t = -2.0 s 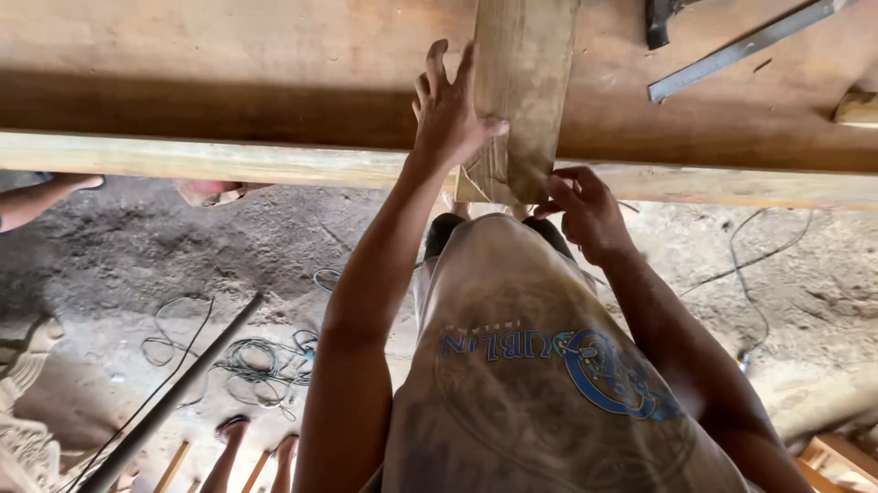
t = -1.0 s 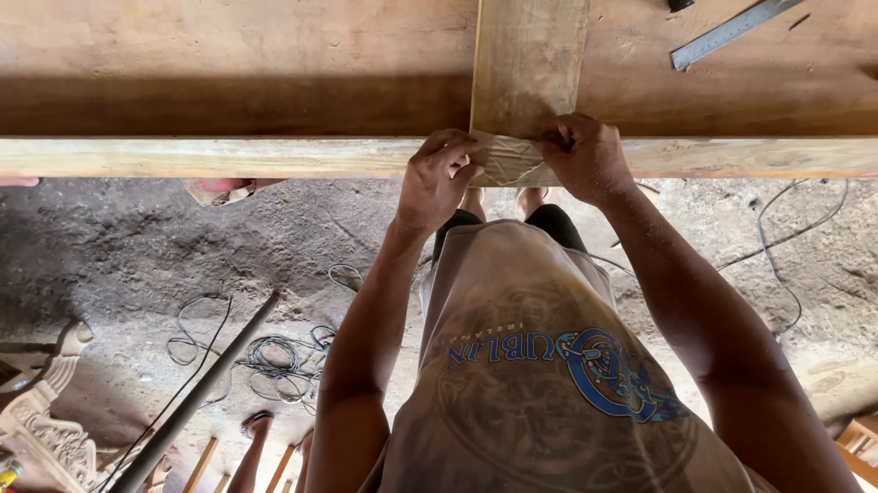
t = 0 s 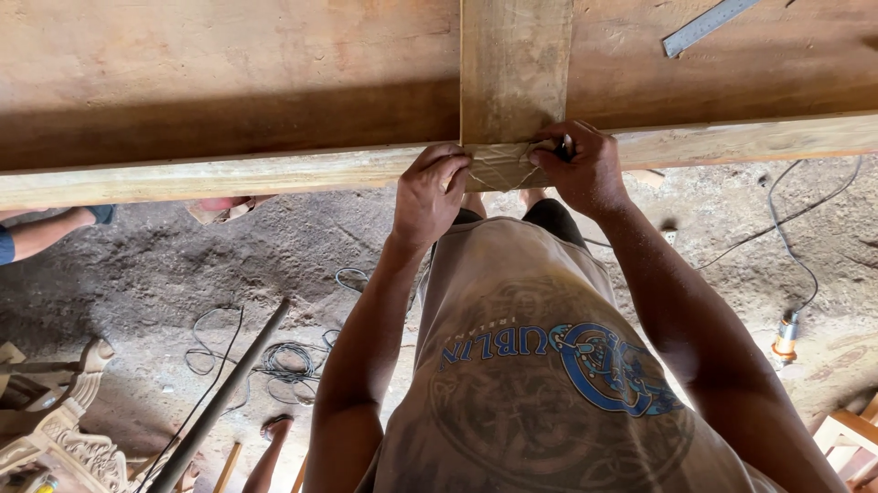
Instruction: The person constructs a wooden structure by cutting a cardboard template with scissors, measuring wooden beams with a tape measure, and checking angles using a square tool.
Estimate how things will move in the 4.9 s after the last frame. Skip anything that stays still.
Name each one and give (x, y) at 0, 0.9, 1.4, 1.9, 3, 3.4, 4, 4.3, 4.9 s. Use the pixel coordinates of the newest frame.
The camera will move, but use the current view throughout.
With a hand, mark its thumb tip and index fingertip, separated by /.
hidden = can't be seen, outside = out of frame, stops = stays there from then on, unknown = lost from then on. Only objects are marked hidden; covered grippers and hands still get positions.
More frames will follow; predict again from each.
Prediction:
cardboard template: (499, 166) (499, 163) (502, 162) (502, 161) (500, 163) (500, 162) (523, 157) (528, 156) (521, 160)
pencil: (565, 145) (565, 145) (562, 146) (565, 145) (566, 144) (566, 145) (581, 170) (588, 182) (603, 206)
left hand: (464, 168)/(465, 161) (462, 168)/(463, 147) (474, 171)/(463, 145) (473, 169)/(463, 139) (474, 171)/(458, 143) (474, 170)/(461, 144) (501, 168)/(523, 153) (507, 164)/(533, 152) (502, 189)/(535, 148)
right hand: (536, 153)/(541, 136) (536, 150)/(541, 130) (533, 151)/(540, 132) (533, 150)/(539, 132) (534, 150)/(540, 130) (534, 150)/(540, 131) (535, 151)/(573, 90) (553, 142)/(578, 96) (613, 210)/(597, 198)

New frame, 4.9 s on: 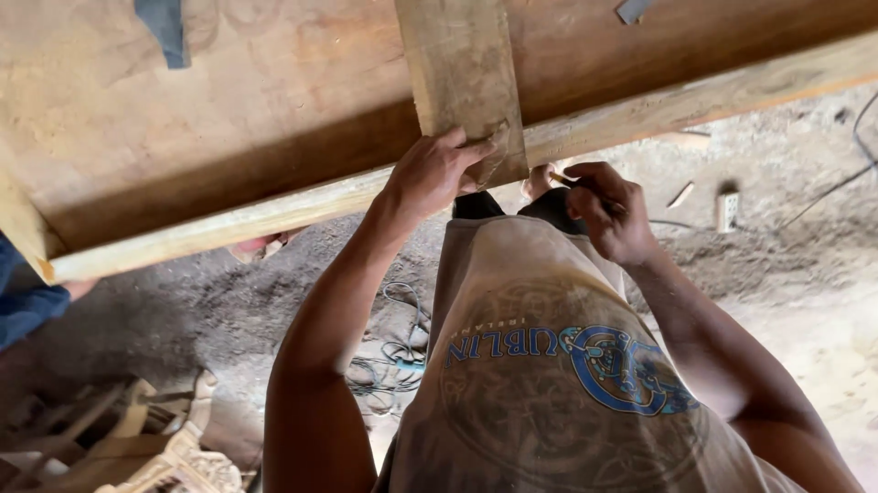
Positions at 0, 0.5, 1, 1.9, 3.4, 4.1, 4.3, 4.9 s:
pencil: (576, 188) (567, 206) (546, 210) (479, 222) (469, 219) (484, 221) stops
left hand: (478, 188)/(500, 143) (472, 180)/(494, 141) (477, 177)/(499, 135) (478, 179)/(503, 132) (478, 157)/(507, 136) stops
right hand: (585, 190)/(570, 180) (563, 211)/(574, 184) (542, 208)/(538, 199) (474, 211)/(475, 200) (461, 212)/(459, 199) (474, 215)/(471, 201) (475, 210)/(474, 197) (478, 214)/(475, 206)

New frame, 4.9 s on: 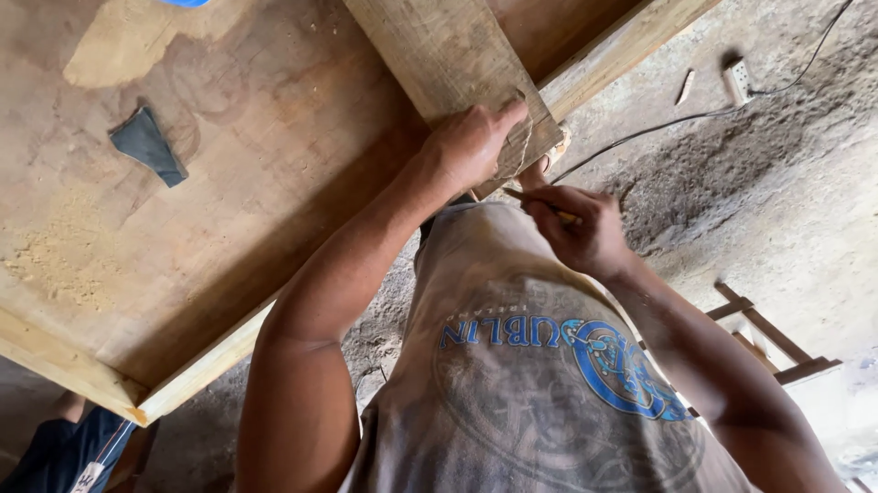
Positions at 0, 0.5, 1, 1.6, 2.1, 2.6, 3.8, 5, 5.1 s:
cardboard template: (516, 145) (516, 148) (513, 154) (506, 147) (380, 178) (381, 188) (349, 145) stops
short wooden board with a hole: (442, 60) (442, 60) (442, 60) (442, 60) (442, 60) (442, 60) (444, 46) (597, 52) (622, 37)
pencil: (542, 205) (549, 196) (551, 171) (668, 109) (621, 38) outside outside outside outside
left hand: (490, 143)/(514, 114) (491, 140)/(515, 112) (489, 141)/(514, 113) (472, 161)/(497, 130) (405, 202)/(368, 168) (404, 208)/(366, 196) (432, 80)/(381, 85) (570, 129)/(563, 149) (579, 130)/(550, 130)
right hand: (532, 201)/(525, 194) (537, 190)/(527, 183) (541, 173)/(539, 162) (643, 130)/(626, 130) (615, 53)/(602, 41) outside outside outside outside

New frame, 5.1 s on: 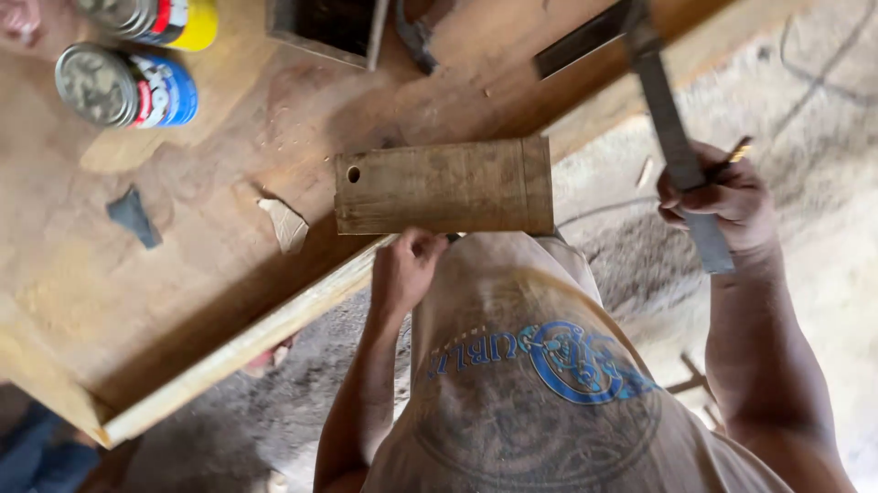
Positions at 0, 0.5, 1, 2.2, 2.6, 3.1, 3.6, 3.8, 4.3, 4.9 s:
cardboard template: (285, 225) (285, 225) (285, 225) (285, 225) (285, 225) (285, 225) (285, 225) (285, 225) (286, 230) (435, 256)
short wooden board with a hole: (444, 186) (444, 186) (444, 186) (446, 189) (333, 164) (215, 229) (205, 240) (205, 245) (197, 239) (289, 296)
pencil: (730, 159) (684, 243) (553, 243) (631, 255) (611, 275) (550, 219) (514, 139) (355, 202) (292, 200) (479, 231)
metal try square: (665, 123) (487, 171) (520, 176) (612, 187) (594, 198) (525, 141) (492, 106) (491, 116) stops
left hand: (446, 243)/(430, 238) (400, 186)/(402, 180) (474, 288)/(476, 249) (430, 249)/(462, 165) (347, 221)/(345, 141) (260, 267)/(204, 205) (258, 271)/(203, 219) (251, 274)/(199, 219) (238, 276)/(191, 215) (329, 330)/(299, 276)
right hand: (691, 208)/(672, 184) (643, 245)/(648, 237) (521, 247)/(515, 241) (600, 257)/(600, 259) (584, 276)/(582, 280) (526, 224)/(527, 234) (485, 166)/(501, 165) (350, 215)/(364, 199) (286, 231)/(292, 206) (448, 246)/(449, 246)

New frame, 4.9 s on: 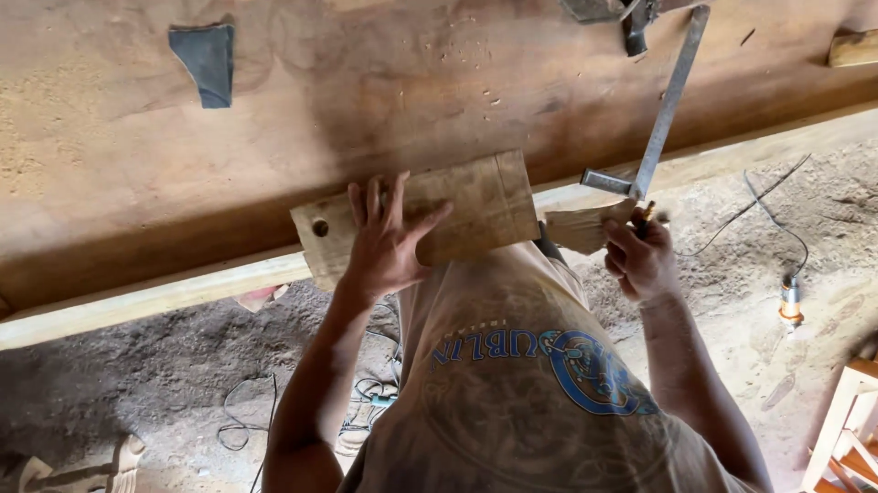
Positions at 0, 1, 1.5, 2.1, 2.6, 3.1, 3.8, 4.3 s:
cardboard template: (584, 227) (513, 231) (513, 232) (513, 234) (455, 212) (447, 198) (745, 163) (766, 166)
pencil: (645, 216) (557, 199) (554, 205) (565, 206) (588, 131) (561, 143) stops
left hand: (435, 271)/(449, 200) (491, 258)/(491, 234) (493, 260)/(490, 233) (503, 256)/(494, 232) (484, 227)/(476, 212) (477, 208)/(465, 195) (746, 178)/(737, 169) (756, 178)/(742, 177)
right hand: (606, 222)/(601, 222) (536, 216)/(542, 208) (535, 217)/(532, 201) (541, 224)/(541, 218) (586, 153)/(578, 145) (657, 67)/(662, 40) (818, 170)/(812, 152) outside

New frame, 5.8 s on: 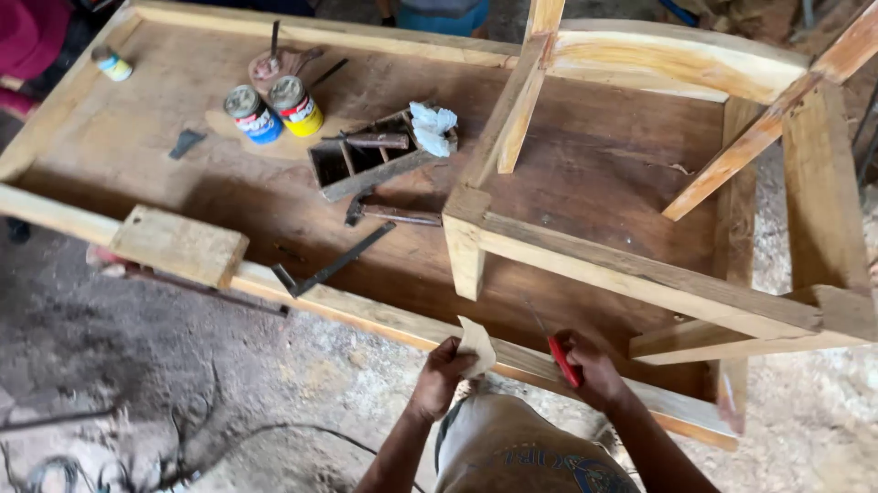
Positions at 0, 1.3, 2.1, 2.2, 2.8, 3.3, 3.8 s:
cardboard template: (475, 346) (811, 398) outside outside outside (785, 96) (782, 97)
red-handled scissors: (554, 345) outside outside outside outside (870, 51) outside
left hand: (475, 360)/(479, 350) (853, 435)/(842, 428) outside outside outside (805, 106)/(748, 77) (790, 103)/(739, 62)
right hand: (570, 359)/(555, 345) (833, 423)/(810, 383) outside outside (871, 81)/(834, 93) (855, 48)/(795, 85) (859, 42)/(802, 70)

